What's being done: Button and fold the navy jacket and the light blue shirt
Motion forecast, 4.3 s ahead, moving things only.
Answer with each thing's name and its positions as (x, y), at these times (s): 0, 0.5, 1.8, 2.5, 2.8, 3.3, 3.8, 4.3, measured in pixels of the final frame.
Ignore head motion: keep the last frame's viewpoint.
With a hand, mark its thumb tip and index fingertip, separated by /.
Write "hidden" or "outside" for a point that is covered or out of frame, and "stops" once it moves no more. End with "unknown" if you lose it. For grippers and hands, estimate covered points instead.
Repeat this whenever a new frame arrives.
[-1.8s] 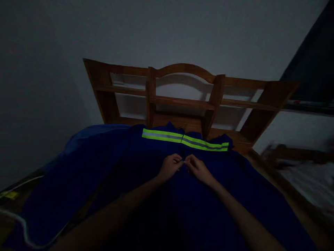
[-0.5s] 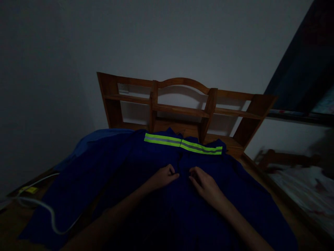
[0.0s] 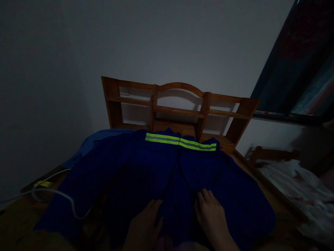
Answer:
left hand: (158, 216)/(161, 200) (190, 231)/(193, 223) (183, 187)/(184, 186) (182, 188)/(182, 186) stops
right hand: (200, 202)/(196, 198) (205, 188)/(198, 192) (192, 191)/(186, 185) (189, 188)/(185, 186) (188, 189)/(189, 187) (189, 189)/(187, 188) (188, 187)/(185, 185) (187, 186)/(185, 186)

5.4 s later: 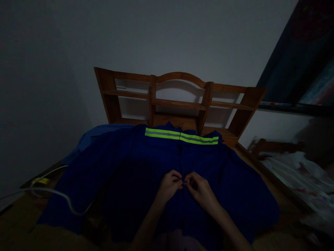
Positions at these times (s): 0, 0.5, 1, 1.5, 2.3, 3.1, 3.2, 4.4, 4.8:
left hand: (183, 182)/(181, 177) (182, 183)/(182, 178) (186, 182)/(182, 177) (186, 182)/(183, 176) (186, 180)/(182, 175) (188, 182)/(183, 176) (189, 183)/(183, 176) (129, 153)/(126, 152) (148, 139)/(144, 133)
right hand: (188, 184)/(186, 182) (188, 179)/(187, 182) (188, 179)/(188, 181) (190, 179)/(189, 180) (190, 184)/(190, 182) (189, 178)/(189, 181) (189, 177)/(189, 183) (231, 162)/(231, 157) (221, 151)/(220, 143)

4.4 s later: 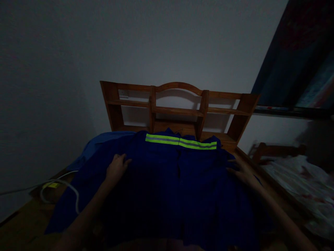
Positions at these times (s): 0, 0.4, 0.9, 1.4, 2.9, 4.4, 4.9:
left hand: (130, 158)/(127, 158) (147, 145)/(144, 139) (180, 183)/(182, 170) (185, 190)/(185, 187) (184, 186)/(182, 185) (185, 186)/(182, 187) (186, 184)/(183, 190)
right hand: (228, 166)/(228, 161) (218, 155)/(217, 148) (192, 190)/(189, 180) (195, 195)/(188, 189) (188, 189)/(187, 189) (192, 189)/(190, 188) (190, 226)/(188, 210)

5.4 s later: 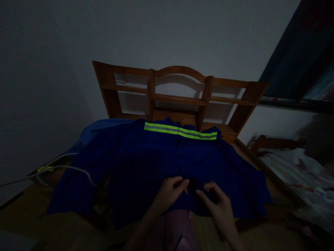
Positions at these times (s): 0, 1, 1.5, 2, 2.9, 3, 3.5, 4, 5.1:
left hand: (188, 182)/(188, 191) (187, 210)/(191, 206) (188, 192)/(188, 194) (184, 191)/(186, 191) (183, 191)/(187, 190) (183, 191)/(187, 189) (187, 187)/(188, 191) (187, 188)/(185, 190) (185, 186)/(183, 186)
right hand: (201, 192)/(205, 193) (211, 177)/(209, 174) (202, 188)/(199, 186) (197, 190)/(192, 193) (194, 188)/(193, 191) (194, 188)/(193, 190) (192, 190)/(192, 191) (191, 192)/(190, 192) (193, 192)/(190, 192)

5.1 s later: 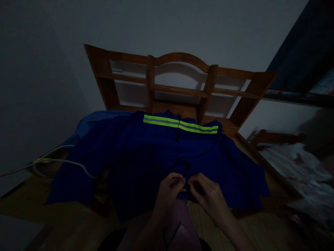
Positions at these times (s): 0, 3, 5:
navy jacket with reflective stripe: (176, 160) (175, 170) (179, 142)
left hand: (185, 179)/(184, 179) (174, 166)/(179, 158) (178, 142)/(182, 137)
right hand: (193, 185)/(190, 185) (265, 224)/(250, 205) (323, 79)/(329, 77)

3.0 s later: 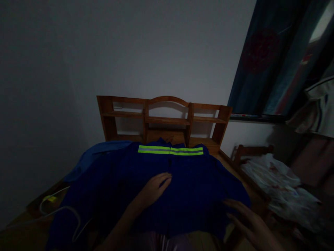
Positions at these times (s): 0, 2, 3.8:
navy jacket with reflective stripe: (168, 187) (171, 164) (168, 182)
left hand: (168, 183)/(171, 177) (171, 164)/(174, 159) (149, 147)/(146, 146)
right hand: (231, 217)/(224, 206) (246, 117)/(249, 115) (204, 151)/(204, 152)

